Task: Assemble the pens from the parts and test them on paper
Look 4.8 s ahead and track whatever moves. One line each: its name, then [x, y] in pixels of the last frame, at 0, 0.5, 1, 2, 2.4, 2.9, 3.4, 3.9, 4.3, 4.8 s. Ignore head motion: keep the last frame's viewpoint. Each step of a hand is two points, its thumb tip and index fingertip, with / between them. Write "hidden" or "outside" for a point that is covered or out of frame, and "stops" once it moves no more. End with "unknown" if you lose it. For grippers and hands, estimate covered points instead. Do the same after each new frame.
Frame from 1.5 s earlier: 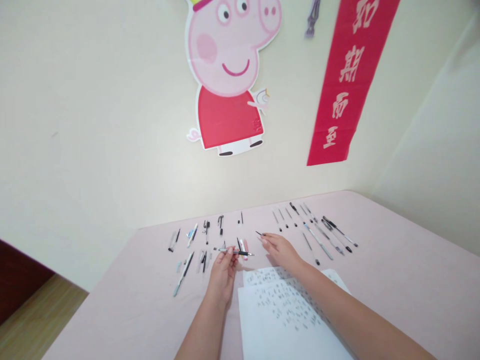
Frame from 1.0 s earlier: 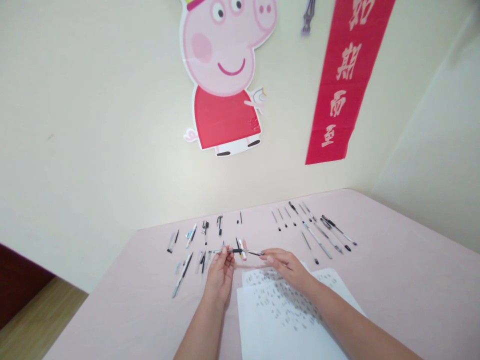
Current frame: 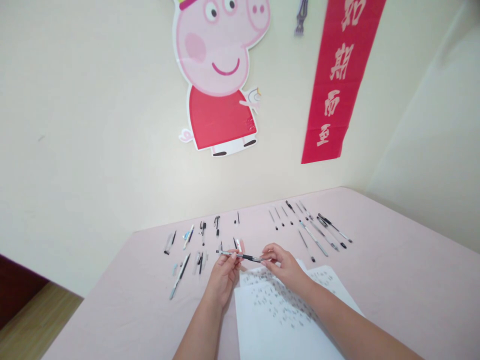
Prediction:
clear pen with black grip: [239, 255] [240, 256] [241, 256] [241, 256] [244, 256] [255, 269] [257, 268] [256, 268] [283, 242] [296, 242]
left hand: [237, 254]/[237, 252] [236, 255]/[237, 252] [237, 256]/[238, 253] [237, 255]/[239, 253] [242, 258]/[244, 254] [253, 272]/[264, 269] [255, 275]/[266, 266] [255, 272]/[266, 265] [257, 276]/[262, 260] [256, 276]/[261, 264]
right hand: [263, 262]/[263, 256] [263, 266]/[259, 265] [263, 267]/[258, 265] [260, 266]/[258, 265] [261, 265]/[254, 259] [252, 271]/[261, 269] [253, 277]/[260, 264] [260, 267]/[252, 265] [282, 246]/[278, 245] [296, 245]/[293, 237]

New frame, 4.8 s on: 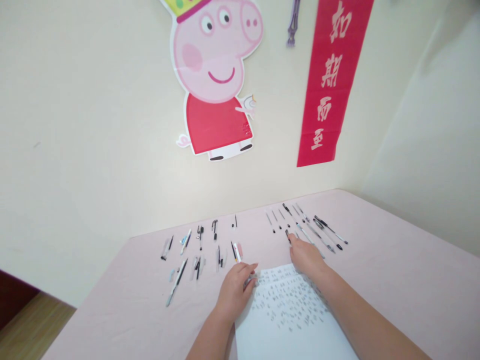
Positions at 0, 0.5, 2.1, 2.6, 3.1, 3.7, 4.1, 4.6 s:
thin black pen refill: [233, 250] [233, 250] [233, 250] [237, 252] [236, 254] [239, 244] [250, 238] [242, 245]
left hand: [254, 280]/[259, 267] [254, 279]/[259, 268] [231, 261]/[231, 255] unknown
right hand: [293, 248]/[290, 239] [294, 247]/[291, 241] [235, 265]/[233, 256] [240, 266]/[239, 267] [243, 266]/[238, 252] [247, 261]/[244, 258] [252, 249]/[250, 253] [243, 249]/[248, 254]

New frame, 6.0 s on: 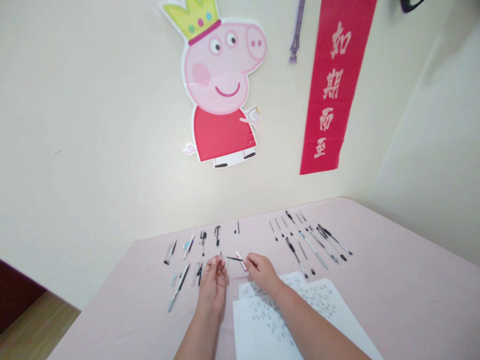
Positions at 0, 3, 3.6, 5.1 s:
thin black pen refill: [235, 259] [227, 262] stops
right hand: [244, 260]/[248, 272] [249, 254]/[242, 255] [243, 272]/[239, 271] [246, 266]/[236, 262]

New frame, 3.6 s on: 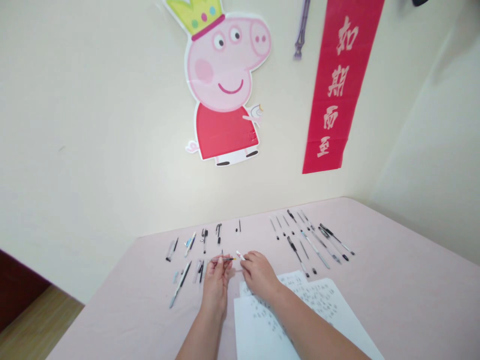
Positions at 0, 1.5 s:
right hand: [244, 270]/[240, 269] [247, 265]/[237, 260]

